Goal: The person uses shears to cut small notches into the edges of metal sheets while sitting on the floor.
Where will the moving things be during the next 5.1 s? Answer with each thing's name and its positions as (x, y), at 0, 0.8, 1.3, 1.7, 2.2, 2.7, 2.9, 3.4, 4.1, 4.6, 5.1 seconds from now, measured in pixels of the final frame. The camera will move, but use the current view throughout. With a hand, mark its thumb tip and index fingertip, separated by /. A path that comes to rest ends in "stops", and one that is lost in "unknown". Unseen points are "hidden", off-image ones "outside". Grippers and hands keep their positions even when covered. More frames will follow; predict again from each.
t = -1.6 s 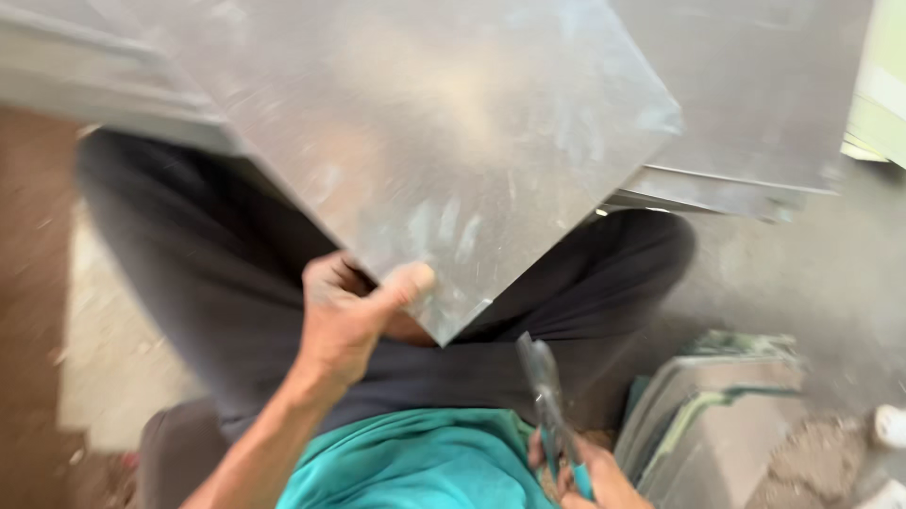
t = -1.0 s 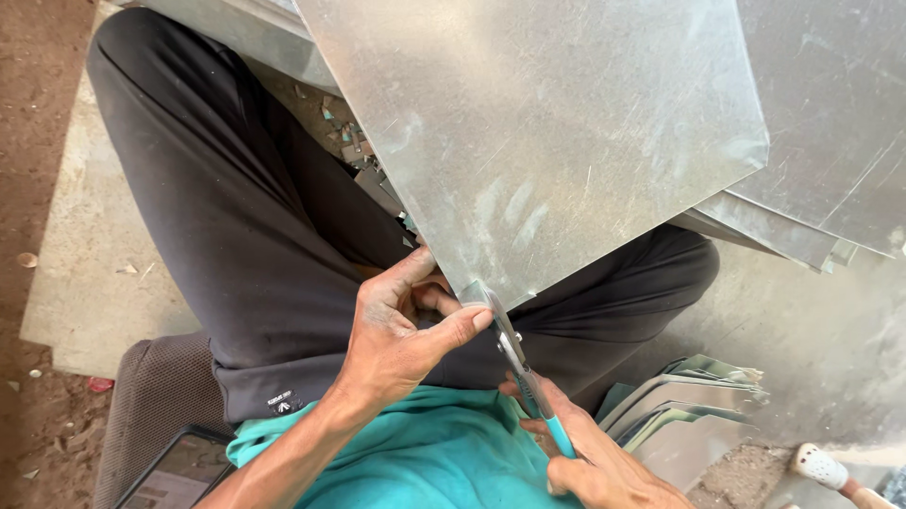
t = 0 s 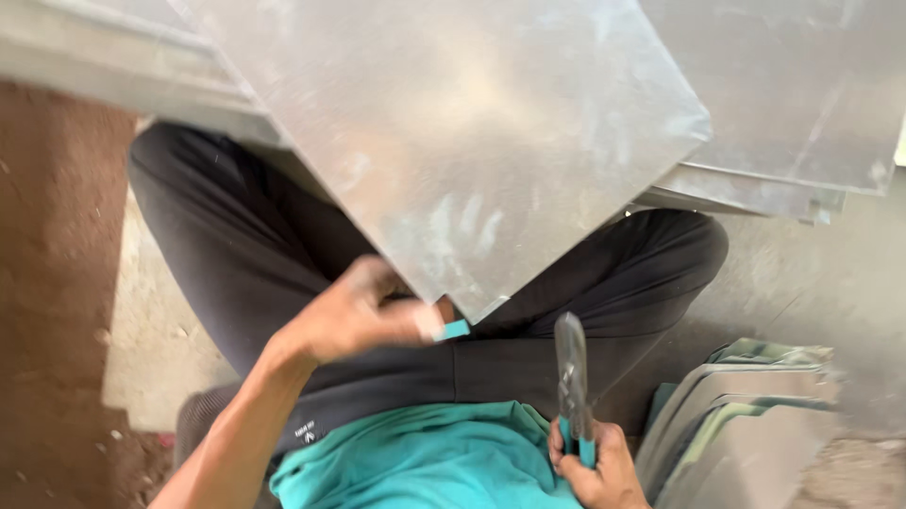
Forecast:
teal-handled metal shears: (573, 393) (645, 380) (603, 380) (588, 377) (575, 380) (457, 337) (427, 310) (432, 312) (599, 348) (597, 348) (583, 340)
curved metal sheet: (460, 127) (579, 148) (507, 109) (479, 97) outside (486, 17) (453, 23) (430, 41) (468, 125) (469, 166) (450, 159)
left hand: (444, 312)/(444, 288) (658, 316)/(661, 308) (615, 300)/(598, 284) (598, 330)/(584, 302) (563, 263)/(560, 251) (318, 229)/(335, 230) (333, 231)/(347, 228) (328, 216)/(335, 214) (540, 255)/(537, 252) (577, 280)/(571, 274) (563, 292)/(562, 282)
right hand: (566, 461)/(558, 449) (613, 444)/(604, 392) (620, 430)/(618, 421) (580, 440)/(581, 419) (543, 436)/(540, 420) (476, 422)/(440, 383) (441, 408)/(415, 362) (448, 386)/(440, 372) (576, 439)/(561, 379) (574, 431)/(590, 422) (560, 394)/(567, 379)

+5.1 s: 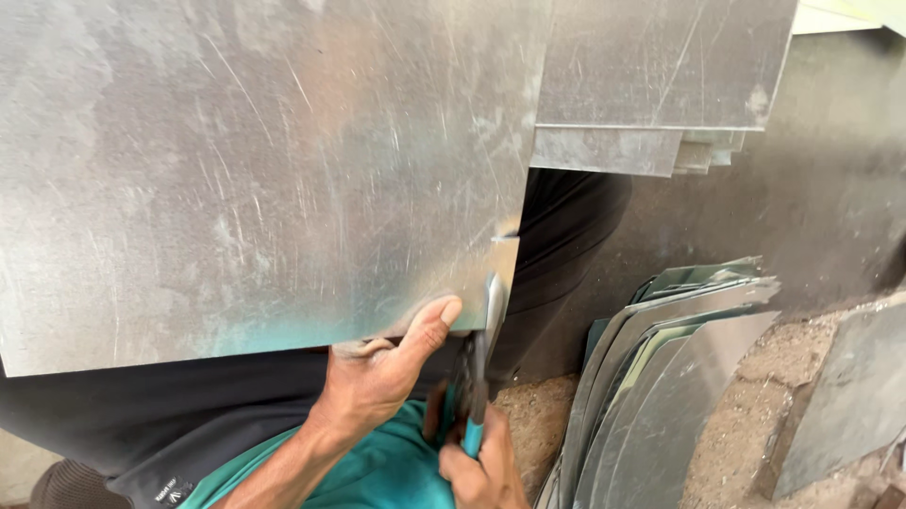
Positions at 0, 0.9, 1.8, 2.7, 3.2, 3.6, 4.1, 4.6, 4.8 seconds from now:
teal-handled metal shears: (477, 370) (437, 363) (255, 350) (291, 365) (302, 350) (320, 338) (451, 374) (445, 368) (470, 397)
curved metal sheet: (262, 170) (17, 176) outside outside (128, 64) (147, 53) (127, 19) (118, 12) (114, 14)
left hand: (443, 321)/(446, 304) (145, 348)/(140, 304) outside (19, 381)/outside (139, 328)/(96, 248) (163, 324)/(148, 259) (212, 288)/(184, 253) (225, 290)/(216, 283) (223, 338)/(231, 309)
right hand: (452, 443)/(457, 428) (478, 424)/(482, 386) (316, 462)/(272, 364) (325, 478)/(297, 405) (316, 465)/(301, 383) (332, 429)/(337, 410) (459, 450)/(444, 435) (456, 451)/(441, 431) (459, 462)/(450, 440)

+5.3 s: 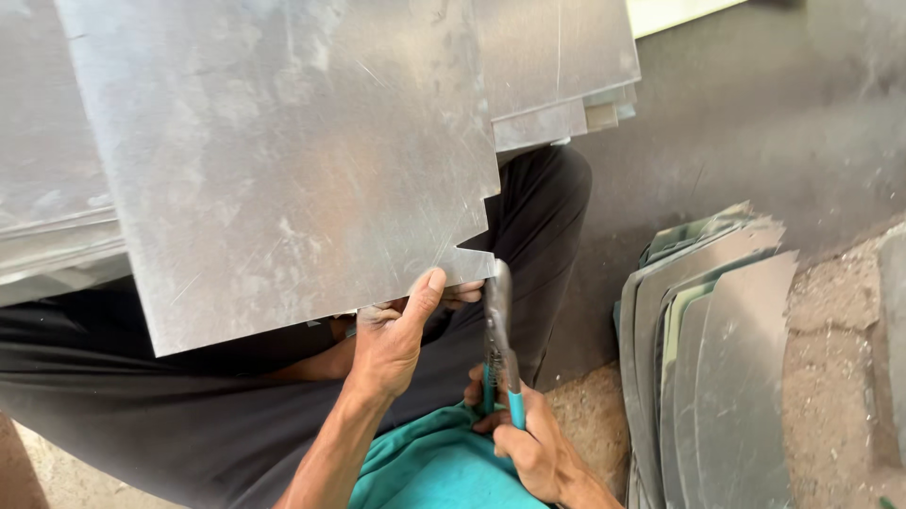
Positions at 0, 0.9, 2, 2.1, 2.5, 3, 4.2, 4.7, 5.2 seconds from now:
teal-handled metal shears: (501, 346) (499, 338) (392, 362) (420, 369) (450, 392) (450, 392) (450, 392) (446, 357) (321, 371)
curved metal sheet: (297, 148) (312, 158) (328, 135) (316, 109) (325, 98) (557, 203) (660, 370) stops
curved metal sheet: (552, 54) (552, 54) (552, 54) (552, 54) (552, 54) (552, 54) (275, 64) (318, 95) (110, 155)
left hand: (442, 277)/(464, 275) (460, 265)/(459, 257) (249, 358)/(209, 358) (230, 352)/(213, 344) (335, 321)/(350, 325) (476, 318)/(482, 329) (110, 151)/(33, 99) (34, 387)/outside (9, 506)/(7, 485)
right hand: (501, 432)/(473, 373) (499, 413)/(493, 397) (454, 418)/(455, 410) (474, 411)/(468, 397) (495, 324)/(487, 318) (709, 416)/(708, 410) (538, 421)/(537, 386) (500, 410)/(493, 379) (364, 422)/(325, 401)

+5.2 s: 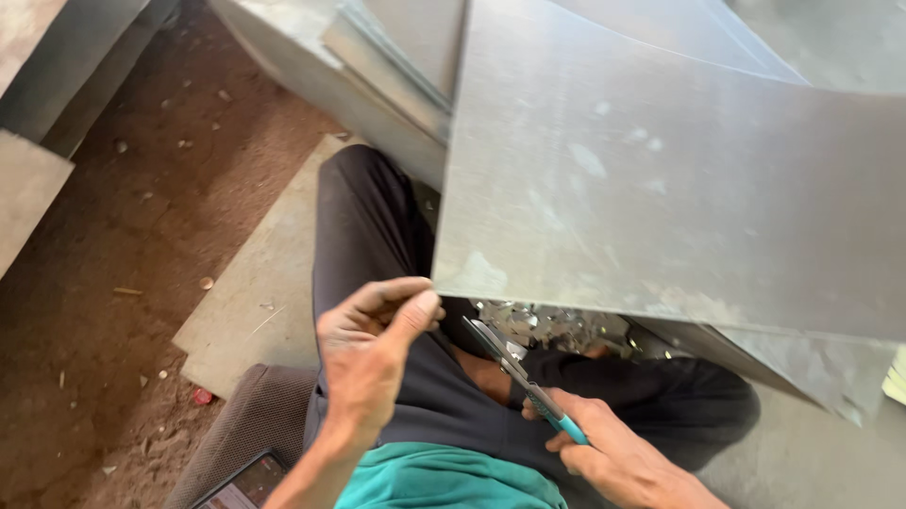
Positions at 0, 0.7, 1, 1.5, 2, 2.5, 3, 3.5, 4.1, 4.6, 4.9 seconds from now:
teal-handled metal shears: (521, 379) (518, 342) (566, 427) (576, 477) (635, 497) (630, 486) (628, 481) outside outside outside outside
curved metal sheet: (665, 191) (648, 168) (706, 182) (721, 240) (814, 313) (795, 309) (793, 314) (739, 304) (732, 308) (721, 263) (636, 230)
left hand: (429, 297)/(428, 284) (438, 294)/(389, 285) (429, 242)/(444, 227) (590, 298)/(589, 330) (646, 370)/(645, 371) (667, 383)/(669, 382) (671, 301)/(637, 333) (766, 456)/(755, 454) (764, 449)/(755, 448) (686, 381)/(678, 362) (550, 361)/(541, 347)
right hand: (567, 448)/(537, 405) (570, 391)/(566, 386) (620, 488)/(617, 468) outside outside outside/(615, 506) outside outside outside outside outside

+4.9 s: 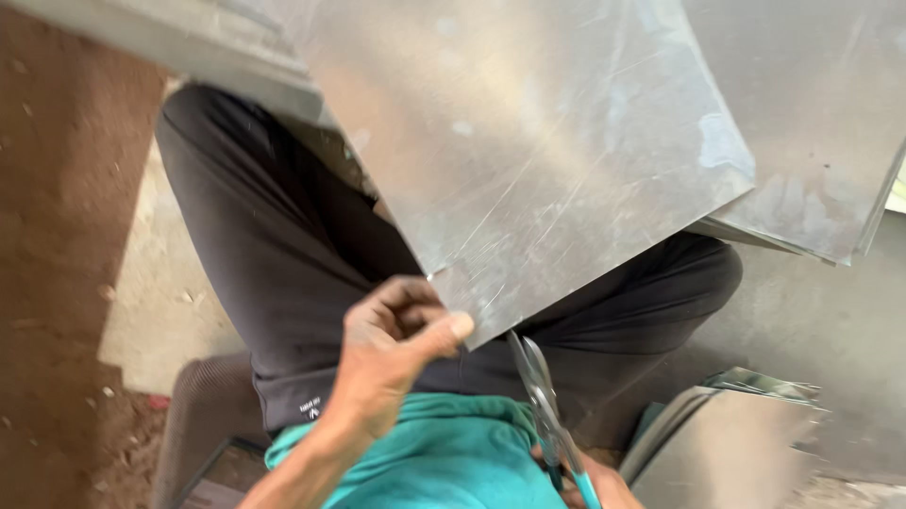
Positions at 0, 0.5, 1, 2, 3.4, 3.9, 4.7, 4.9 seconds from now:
teal-handled metal shears: (546, 417) (514, 397) (519, 406) (510, 386) (664, 385) (649, 378) (611, 377) (605, 372)
curved metal sheet: (517, 134) (481, 153) (494, 141) (487, 89) (680, 176) (638, 163) (586, 120) (580, 116)
left hand: (461, 317)/(451, 298) (436, 321)/(436, 324) (450, 332)/(444, 339) (469, 354)/(471, 345) (688, 330)/(680, 315) (687, 322)/(675, 310) (658, 305)/(638, 284) (655, 304)/(637, 282)
right hand: (553, 488)/(534, 444) (547, 491)/(517, 407) (547, 485)/(534, 458) (544, 475)/(545, 426) (632, 447)/(621, 399) (607, 439)/(595, 428) (587, 466)/(589, 394) (583, 448)/(583, 417)

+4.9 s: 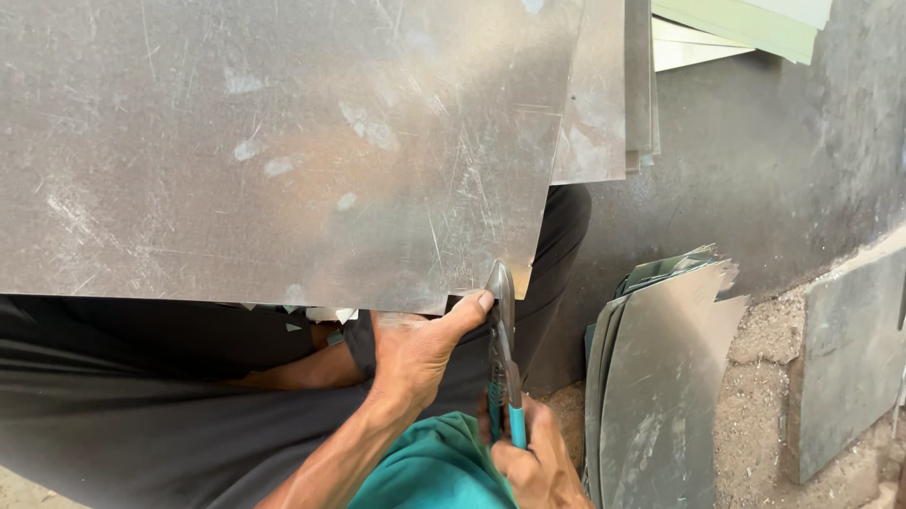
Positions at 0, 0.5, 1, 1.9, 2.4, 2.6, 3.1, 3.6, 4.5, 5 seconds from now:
teal-handled metal shears: (504, 356) (498, 380) (498, 373) (486, 369) (501, 383) (493, 402) (461, 408) (466, 408) (467, 379) (371, 396)
curved metal sheet: (283, 148) (246, 146) (161, 194) (68, 257) (129, 228) (130, 222) (169, 223) (210, 172) (198, 110) (142, 109)
left hand: (486, 298)/(467, 277) (505, 306)/(481, 290) (335, 382)/(345, 428) (329, 451)/(279, 418) (334, 453)/(311, 405) (318, 438)/(298, 388) (333, 421)/(281, 401) (366, 380)/(369, 350) (305, 404)/(317, 356) (85, 445)/(106, 415)
right hand: (506, 446)/(498, 412) (496, 458)/(485, 445) (509, 443)/(504, 427) (504, 427)/(501, 405) (545, 443)/(523, 425) (557, 467)/(505, 412) (531, 468)/(518, 450) (509, 461)/(507, 445) (503, 421)/(496, 401) (413, 467)/(378, 430)

